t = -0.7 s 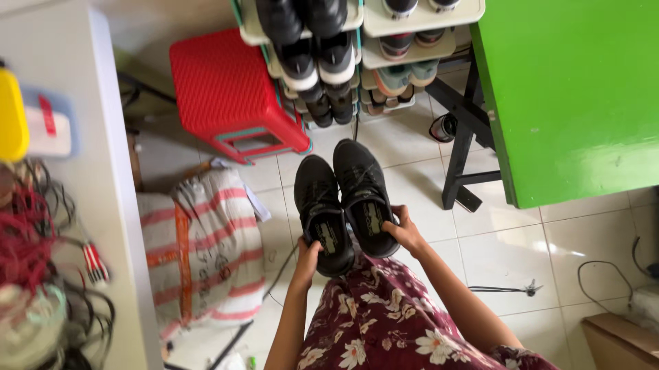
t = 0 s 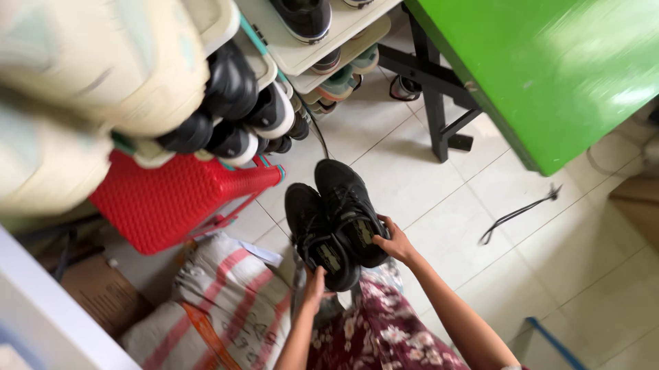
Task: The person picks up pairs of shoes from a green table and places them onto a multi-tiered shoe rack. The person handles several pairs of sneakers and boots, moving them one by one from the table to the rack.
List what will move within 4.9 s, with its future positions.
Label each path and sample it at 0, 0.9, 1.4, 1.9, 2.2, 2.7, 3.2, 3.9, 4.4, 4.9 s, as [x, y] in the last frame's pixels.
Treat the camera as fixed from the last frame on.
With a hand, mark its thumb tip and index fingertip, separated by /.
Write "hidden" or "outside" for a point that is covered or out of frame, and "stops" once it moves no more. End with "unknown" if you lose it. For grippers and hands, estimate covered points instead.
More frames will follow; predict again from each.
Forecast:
black lace-up sneaker: [319, 236] [323, 181] [315, 166] [313, 162] [321, 159] [323, 159] [324, 151] [323, 148] [318, 151] [319, 142]
black lace-up sneaker: [352, 213] [347, 153] [342, 143] [344, 141] [347, 143] [349, 143] [345, 140] [344, 134] [341, 132] [346, 126]
left hand: [324, 263]/[316, 259] [322, 197]/[313, 195] [310, 175]/[299, 171] [304, 166]/[293, 167] [323, 169]/[303, 166] [323, 169]/[318, 170] [322, 156]/[315, 156] [316, 150]/[310, 151] [313, 154]/[305, 156] [316, 145]/[296, 147]
right hand: [375, 240]/[379, 215] [353, 178]/[356, 164] [344, 162]/[344, 148] [338, 155]/[339, 140] [337, 154]/[338, 139] [336, 153]/[338, 138] [333, 139]/[334, 129] [329, 130]/[332, 123] [323, 140]/[328, 129] [333, 132]/[338, 125]

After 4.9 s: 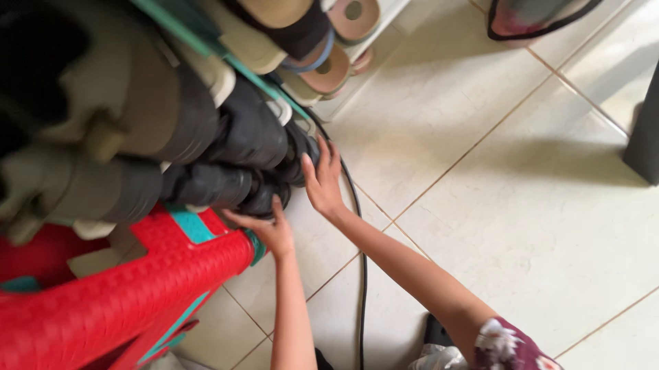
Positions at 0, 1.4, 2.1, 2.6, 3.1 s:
black lace-up sneaker: [265, 197] [236, 194] hidden hidden hidden
black lace-up sneaker: [298, 156] [23, 188] stops
left hand: [275, 198]/[223, 211] [317, 216]/[264, 194] unknown
right hand: [306, 162]/[321, 140] [302, 175]/[324, 137] unknown

